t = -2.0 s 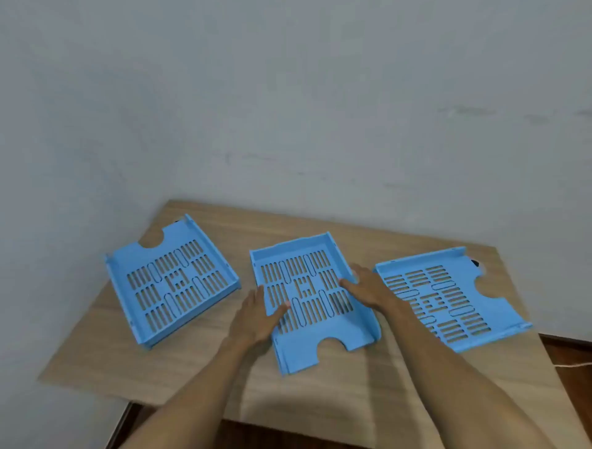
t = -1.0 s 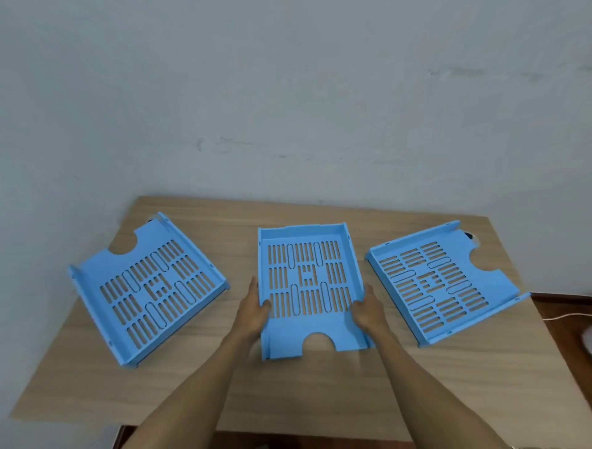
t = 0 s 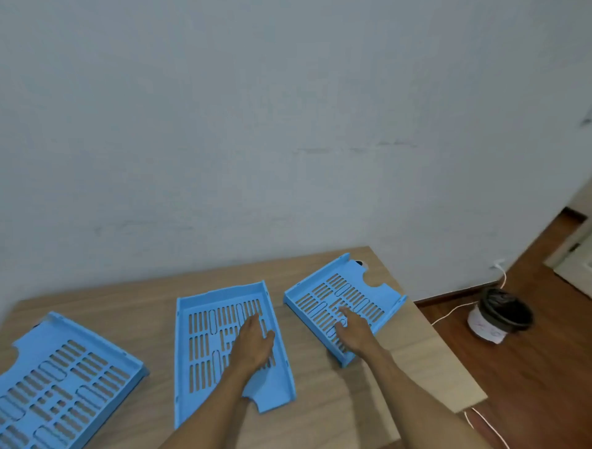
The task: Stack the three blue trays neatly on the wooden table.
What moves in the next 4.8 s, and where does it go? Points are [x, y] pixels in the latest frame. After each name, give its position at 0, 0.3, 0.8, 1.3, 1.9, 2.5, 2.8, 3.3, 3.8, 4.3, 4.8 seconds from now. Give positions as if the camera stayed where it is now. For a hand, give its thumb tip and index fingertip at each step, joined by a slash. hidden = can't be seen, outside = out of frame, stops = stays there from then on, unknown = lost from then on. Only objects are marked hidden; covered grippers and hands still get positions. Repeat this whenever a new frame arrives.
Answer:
blue plastic tray: [340, 305] [351, 302] [352, 300] [352, 309] [341, 313] [341, 307] [320, 286] [266, 301] [229, 333] [230, 339] [233, 334]
left hand: [271, 328]/[255, 311] [316, 317]/[306, 311] [332, 324]/[317, 312] [315, 317]/[292, 309] [322, 329]/[296, 322] [323, 316]/[313, 302] [292, 288]/[281, 275] [226, 324]/[221, 309] [168, 361]/[173, 333] [178, 367]/[180, 338] [184, 356]/[184, 335]
right hand: [338, 323]/[339, 308] [380, 307]/[375, 297] [389, 318]/[381, 316] [349, 327]/[351, 333] [366, 282]/[360, 275] [373, 277]/[368, 282] [360, 262]/[354, 266] [315, 280]/[305, 277] [283, 327]/[273, 313] [279, 331]/[276, 310] [279, 324]/[278, 309]

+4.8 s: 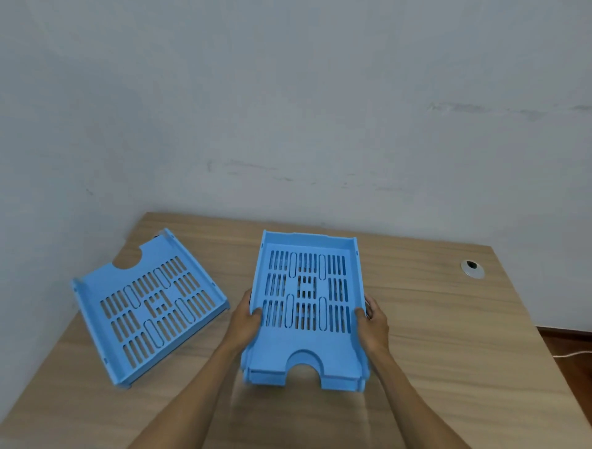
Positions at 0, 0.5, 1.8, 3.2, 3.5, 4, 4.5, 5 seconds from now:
blue plastic tray: [152, 304] [152, 304] [166, 303] [234, 262] [270, 299] [298, 298] [311, 275] [311, 292]
left hand: [259, 309]/[263, 289] [261, 318]/[262, 303] [95, 326]/[101, 318] [136, 227]/[122, 212] [210, 237]/[207, 221] [244, 257]/[252, 265] [252, 268]/[255, 275] [252, 292]/[260, 280]
right hand: [359, 310]/[361, 294] [358, 311]/[359, 297] [194, 302]/[200, 293] [270, 249]/[290, 233] [317, 259]/[309, 244] [381, 240]/[373, 241] [378, 300]/[376, 275] [362, 308]/[369, 285]

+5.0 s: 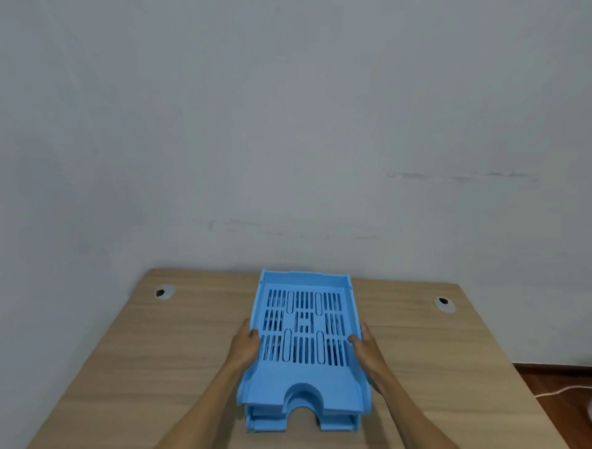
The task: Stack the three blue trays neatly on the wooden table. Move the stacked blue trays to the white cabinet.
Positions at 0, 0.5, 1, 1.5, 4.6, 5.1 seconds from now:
left hand: [255, 329]/[261, 320] [258, 329]/[260, 316] [259, 328]/[260, 322] [258, 316]/[264, 323] unknown
right hand: [350, 338]/[353, 318] [352, 333]/[353, 311] [352, 334]/[348, 312] [348, 328]/[345, 329] unknown

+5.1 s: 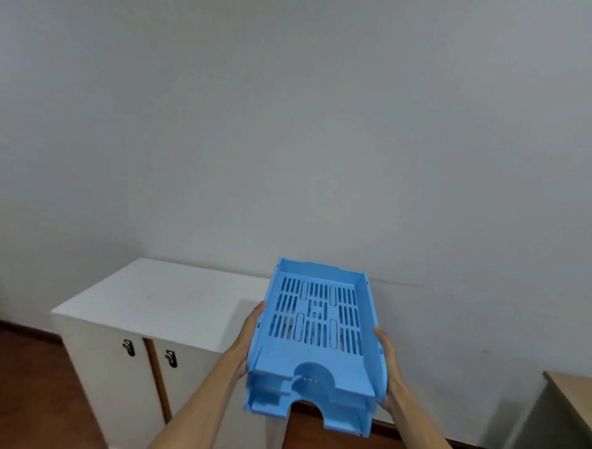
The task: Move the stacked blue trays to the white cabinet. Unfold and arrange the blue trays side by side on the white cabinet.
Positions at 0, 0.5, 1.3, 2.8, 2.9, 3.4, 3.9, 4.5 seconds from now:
blue plastic tray: hidden [254, 332] [249, 308] [254, 311] stops
blue plastic tray: hidden [256, 320] [250, 299] [259, 298] stops
blue plastic tray: hidden [253, 303] [245, 280] [136, 269] [131, 273] [127, 285] stops

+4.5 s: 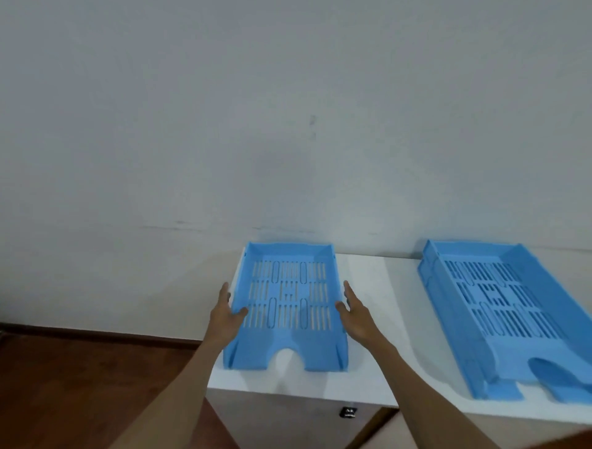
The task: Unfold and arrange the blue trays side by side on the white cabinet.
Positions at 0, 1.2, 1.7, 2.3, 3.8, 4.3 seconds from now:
blue plastic tray: [492, 321] [492, 321] [492, 321] [492, 321] [492, 321] [504, 323]
blue plastic tray: [501, 306] [498, 308] [499, 301] [409, 281] [394, 310] [396, 309]
left hand: [246, 306]/[226, 283] [511, 331]/[474, 304] [486, 328]/[470, 296] [371, 299]/[367, 274] [356, 331]/[343, 304] [365, 345]/[345, 309]
right hand: [338, 299]/[345, 280] outside/[591, 311] outside/[591, 319] [500, 306]/[495, 280] [457, 338]/[465, 309] [450, 349]/[466, 313]

